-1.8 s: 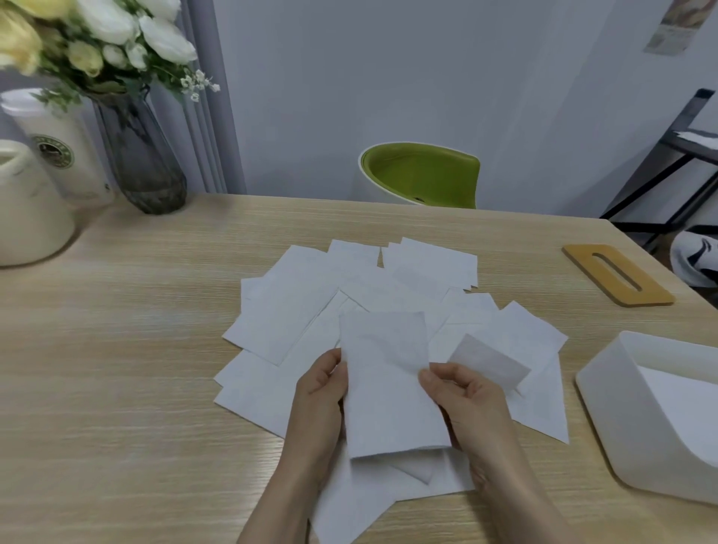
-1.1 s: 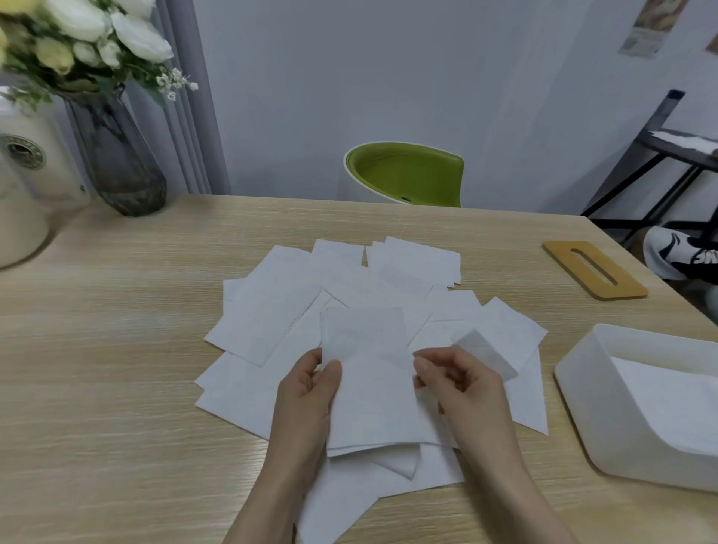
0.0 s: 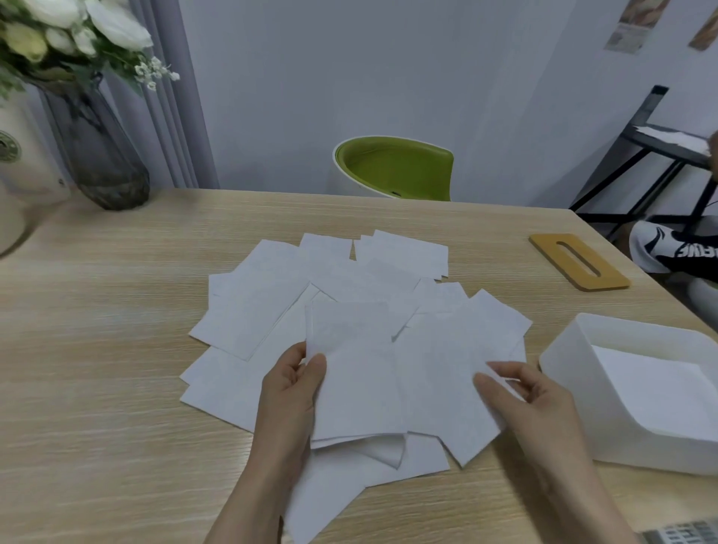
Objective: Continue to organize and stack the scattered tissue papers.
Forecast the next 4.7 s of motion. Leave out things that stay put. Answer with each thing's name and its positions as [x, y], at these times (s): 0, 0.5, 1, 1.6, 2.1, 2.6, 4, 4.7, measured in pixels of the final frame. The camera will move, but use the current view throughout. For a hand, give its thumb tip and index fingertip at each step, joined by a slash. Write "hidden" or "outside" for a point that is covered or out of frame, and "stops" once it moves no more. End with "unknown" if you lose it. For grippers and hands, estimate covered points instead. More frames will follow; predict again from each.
stack of white tissues: [355, 371] [356, 372] [345, 387] [353, 369] [355, 374] [370, 374] [384, 403] [381, 359]
white tissue sheet: [451, 384] [455, 372] [384, 340] [350, 364] [352, 374] [368, 375] hidden hidden
left hand: [323, 356]/[336, 346] [323, 357]/[334, 344] [319, 357]/[336, 346] [314, 353]/[333, 344] [324, 355]/[336, 340] [337, 358]/[350, 335] [345, 366]/[333, 335] [345, 354]/[328, 314]
right hand: [476, 378]/[478, 376] [495, 371]/[483, 367] [427, 352]/[422, 339] [389, 383]/[380, 372] [382, 373]/[401, 327] [391, 373]/[407, 332] [421, 396]/[398, 362] [416, 369]/[413, 344]

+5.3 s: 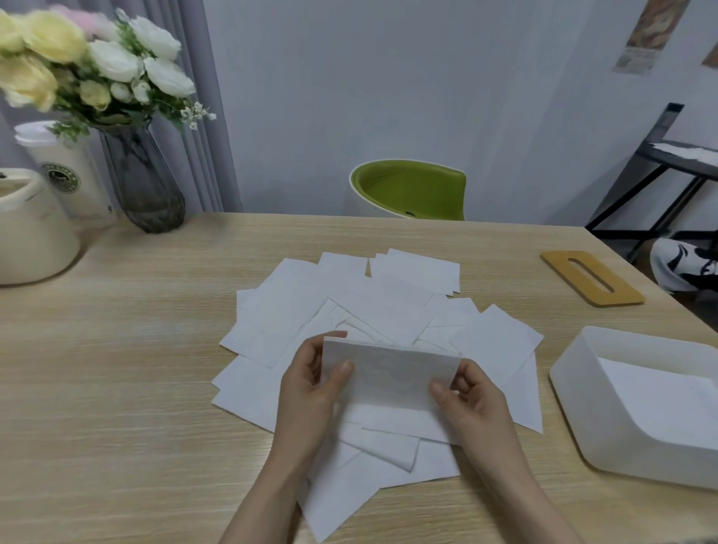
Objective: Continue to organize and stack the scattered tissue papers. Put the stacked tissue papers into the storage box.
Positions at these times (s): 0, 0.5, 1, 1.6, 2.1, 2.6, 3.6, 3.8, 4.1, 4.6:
stack of white tissues: [390, 379] [391, 374] [455, 344] [679, 371] [690, 403] [679, 406] [673, 401] [667, 404] stops
left hand: [353, 365]/[345, 343] [340, 379]/[341, 358] [381, 332]/[388, 322] [605, 346]/[615, 345] [629, 363]/[640, 357] [644, 367]/[615, 383] [685, 404]/[637, 413] [677, 407]/[666, 378] [584, 384]/[586, 363] [397, 385]/[396, 377]
right hand: [433, 386]/[428, 376] [436, 393]/[432, 389] [521, 349]/[528, 321] outside outside outside outside/[692, 429] [709, 394]/[680, 408] [641, 391]/[623, 387] [507, 386]/[495, 377]

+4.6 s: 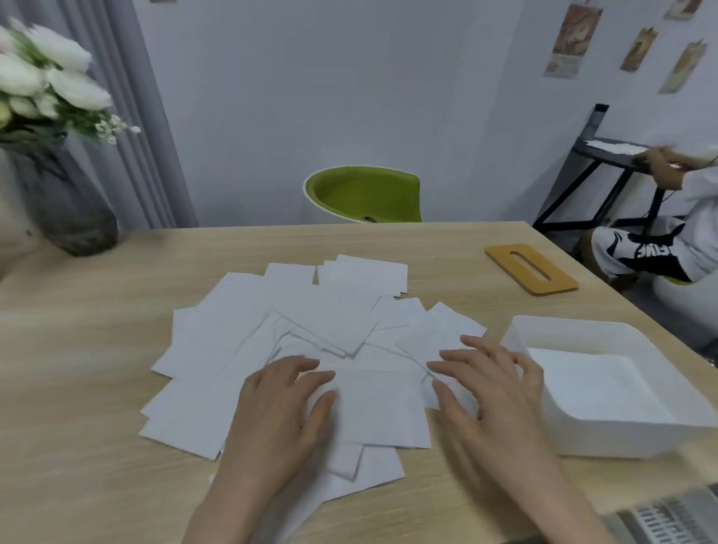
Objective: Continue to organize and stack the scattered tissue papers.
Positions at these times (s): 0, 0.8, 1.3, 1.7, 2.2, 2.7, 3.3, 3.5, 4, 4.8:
white tissue sheet: [370, 408] [351, 417] [365, 418] [376, 412] [351, 403] [331, 399] [315, 398] stops
white tissue sheet: [440, 334] [440, 334] [440, 334] [440, 334] [440, 334] [440, 334] [440, 334] [435, 329] [395, 365] [398, 403]
left hand: [329, 395]/[332, 386] [304, 407]/[313, 388] [303, 400]/[310, 376] [306, 394]/[312, 375] [321, 380]/[326, 390] [307, 377]/[319, 389] [286, 380]/[303, 368] [286, 380]/[302, 368] [280, 379]/[288, 359] [285, 385]/[293, 363]
right hand: [436, 383]/[426, 375] [354, 384]/[362, 380] [380, 377]/[388, 387] [404, 387]/[399, 392] [384, 386]/[380, 386] [368, 384]/[365, 383] [408, 355]/[419, 335] [414, 350]/[416, 346] [393, 415]/[382, 412] [397, 409]/[417, 385]

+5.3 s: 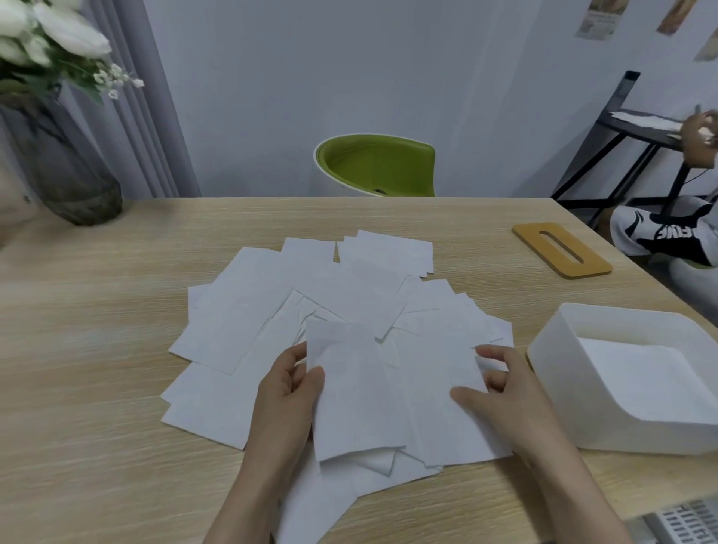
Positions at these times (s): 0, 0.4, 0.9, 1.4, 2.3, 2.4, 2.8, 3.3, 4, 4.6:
white tissue sheet: [353, 388] [354, 386] [355, 386] [356, 389] [341, 387] [340, 385] [339, 385] [338, 386] [344, 386] [345, 386]
white tissue sheet: [451, 395] [451, 380] [353, 382] [348, 389] [333, 389] [331, 387] [329, 387] [331, 388] [336, 386] hidden
white tissue sheet: [351, 296] [351, 296] [351, 296] [351, 296] [351, 296] [351, 296] [352, 298] [409, 361] [421, 357] [341, 379]
left hand: [318, 370]/[325, 346] [318, 367]/[328, 351] [309, 363]/[329, 350] [314, 356]/[331, 348] [301, 362]/[309, 345] [300, 361]/[308, 344] [300, 363]/[307, 344] [300, 362]/[309, 344] stops
right hand: [452, 392]/[471, 359] [469, 367]/[469, 386] [384, 371]/[374, 374] [377, 375]/[368, 378] [380, 297]/[392, 277] [374, 296]/[391, 274] [382, 293]/[387, 295] [455, 366]/[449, 357] [454, 375]/[449, 382] [381, 396]/[378, 400]

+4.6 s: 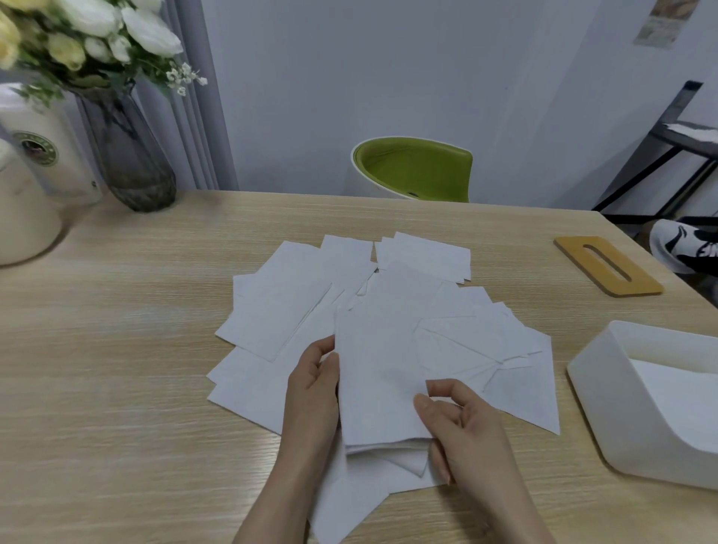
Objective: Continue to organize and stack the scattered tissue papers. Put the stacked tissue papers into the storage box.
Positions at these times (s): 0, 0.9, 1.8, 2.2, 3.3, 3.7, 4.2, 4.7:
white tissue sheet: [381, 384] [383, 385] [409, 420] [397, 366] outside [692, 396] [702, 406] [682, 402]
white tissue sheet: [384, 376] [384, 383] [413, 422] [402, 368] outside outside outside outside
left hand: [339, 351]/[350, 337] [350, 363]/[350, 336] [371, 370]/[365, 329] [354, 347]/[352, 320] [716, 390]/outside [715, 403]/[673, 411] outside/[667, 410] [696, 406]/[688, 377]
right hand: [418, 397]/[414, 400] [417, 394]/[425, 364] [434, 380]/[416, 352] [444, 392]/[443, 361] outside outside outside outside/[716, 399]

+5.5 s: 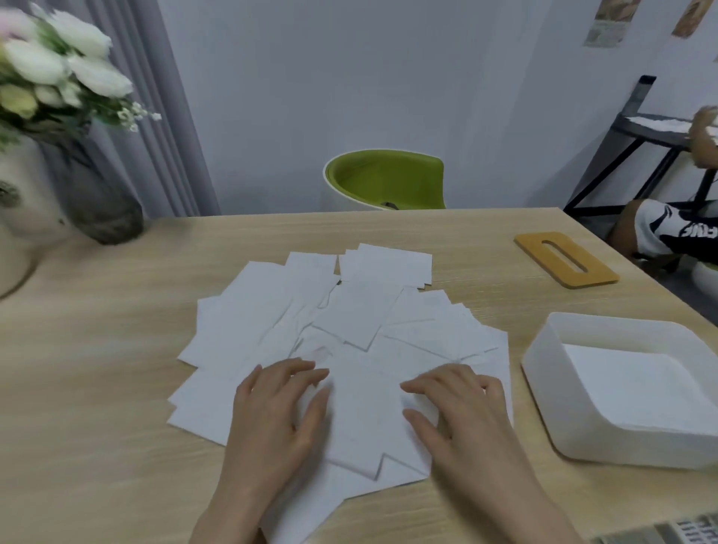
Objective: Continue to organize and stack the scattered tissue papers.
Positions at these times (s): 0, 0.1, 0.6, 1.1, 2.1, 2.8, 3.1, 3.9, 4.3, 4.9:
white tissue sheet: [372, 406] [372, 406] [367, 408] [356, 388] [224, 380] [209, 378] [248, 374] [257, 377] [293, 375] [322, 386]
white tissue sheet: [247, 314] [247, 314] [247, 314] [247, 314] [247, 314] [283, 352] [311, 346] [326, 348] [378, 391] [407, 429]
left hand: [324, 391]/[330, 381] [316, 397]/[323, 384] [318, 409]/[325, 388] [301, 396]/[319, 372] [187, 373]/[194, 368] [166, 383]/[178, 367] [208, 373]/[221, 357] [223, 374]/[232, 358] [258, 370]/[270, 353] [289, 375]/[300, 355]
right hand: [404, 409]/[392, 385] [391, 406]/[385, 374] [382, 381]/[380, 381] [382, 379]/[380, 385] [272, 363]/[269, 340] [296, 375]/[308, 356] [332, 372]/[339, 340] [367, 349]/[356, 330] [415, 378]/[408, 380] [428, 376]/[427, 363]

